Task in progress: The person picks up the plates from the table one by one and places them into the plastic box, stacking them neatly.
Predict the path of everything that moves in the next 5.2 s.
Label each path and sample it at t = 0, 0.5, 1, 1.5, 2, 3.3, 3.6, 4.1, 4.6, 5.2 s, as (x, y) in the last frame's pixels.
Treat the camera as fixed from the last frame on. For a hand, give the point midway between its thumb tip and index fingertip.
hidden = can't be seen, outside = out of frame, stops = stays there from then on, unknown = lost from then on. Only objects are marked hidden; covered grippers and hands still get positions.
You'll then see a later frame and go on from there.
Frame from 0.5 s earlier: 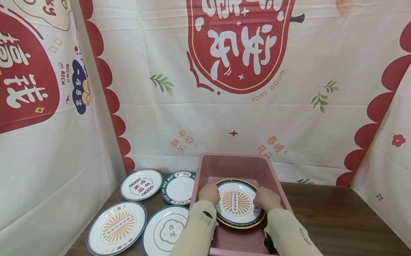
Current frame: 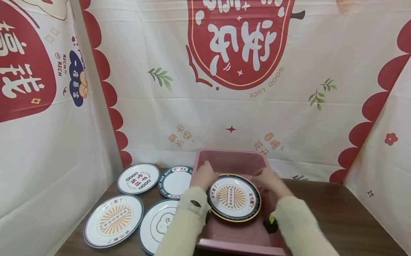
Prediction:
white plate with flower outline: (164, 225) (164, 225) (164, 225) (166, 224) (166, 221) (180, 182) (196, 183) (223, 196) (232, 204) (232, 202)
left hand: (217, 167) (148, 194) (147, 233) (151, 233) (150, 213) (160, 183) (175, 182) (198, 186) (206, 188) (205, 189)
right hand: (263, 176) (321, 193) (322, 203) (324, 202) (327, 201) (306, 194) (296, 193) (272, 195) (268, 199) (267, 199)

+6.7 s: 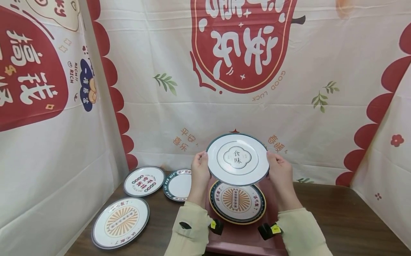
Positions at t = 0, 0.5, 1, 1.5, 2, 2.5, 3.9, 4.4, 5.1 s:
white plate with flower outline: (238, 158) (236, 165) (237, 177) (238, 189) (237, 193) (237, 195) stops
left hand: (213, 152) (216, 161) (217, 173) (220, 188) (220, 192) stops
right hand: (273, 155) (269, 160) (266, 172) (268, 189) (267, 194) stops

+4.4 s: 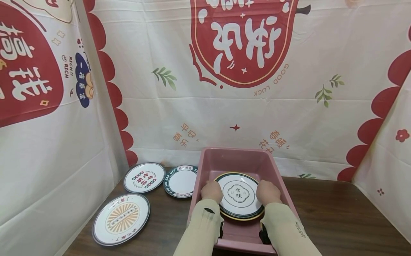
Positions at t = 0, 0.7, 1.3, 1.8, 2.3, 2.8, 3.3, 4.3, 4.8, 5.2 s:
plate with lettered teal rim: (182, 181) (182, 181) (182, 181) (182, 181) (182, 181) (182, 182) (181, 180) (173, 179) (168, 169) (170, 163)
left hand: (222, 190) (222, 190) (225, 183) (179, 168) (176, 192) (178, 192) (178, 190) (168, 188) (160, 179) (159, 174)
right hand: (268, 191) (268, 191) (270, 182) unknown

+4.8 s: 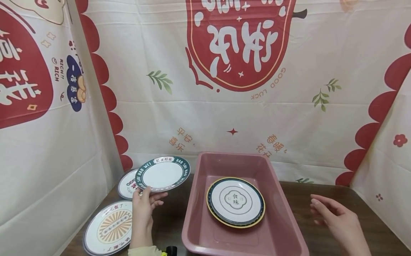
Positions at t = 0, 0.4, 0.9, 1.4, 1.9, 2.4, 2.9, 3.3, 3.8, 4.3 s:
plate with lettered teal rim: (162, 174) (165, 169) (192, 164) (222, 166) (233, 166) (237, 173) (237, 179) (235, 187) (236, 194) (237, 197)
left hand: (154, 185) (154, 180) (180, 175) (208, 170) (216, 162) (219, 158) (217, 167) (218, 176) (221, 186) (223, 188)
right hand: (318, 197) (314, 195) (303, 189) (279, 168) (266, 158) (267, 164) (266, 172) (266, 182) unknown

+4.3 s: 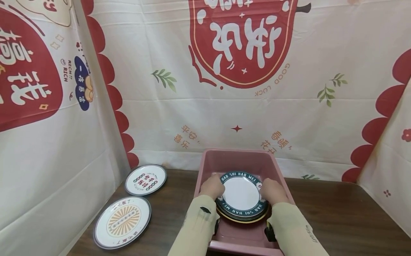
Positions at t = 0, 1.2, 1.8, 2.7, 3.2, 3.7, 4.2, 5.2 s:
white plate with orange sunburst: (123, 221) (123, 221) (123, 221) (123, 221) (123, 221) (123, 221) (123, 220) (128, 191)
left hand: (227, 184) (228, 185) (227, 186) (184, 155) (102, 211) (94, 234) (94, 235) (109, 201)

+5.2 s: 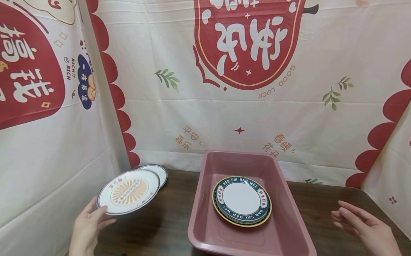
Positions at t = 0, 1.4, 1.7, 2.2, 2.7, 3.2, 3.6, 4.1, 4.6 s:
white plate with orange sunburst: (129, 192) (233, 200) (239, 206) (241, 203) (243, 175) (242, 156) (242, 161) (237, 170) (241, 184)
left hand: (109, 202) (211, 191) (215, 193) (217, 191) (214, 172) (219, 155) (222, 158) (220, 170) (224, 183)
right hand: (347, 205) (289, 196) (283, 196) (281, 198) (283, 173) (280, 156) (278, 159) (271, 171) (274, 184)

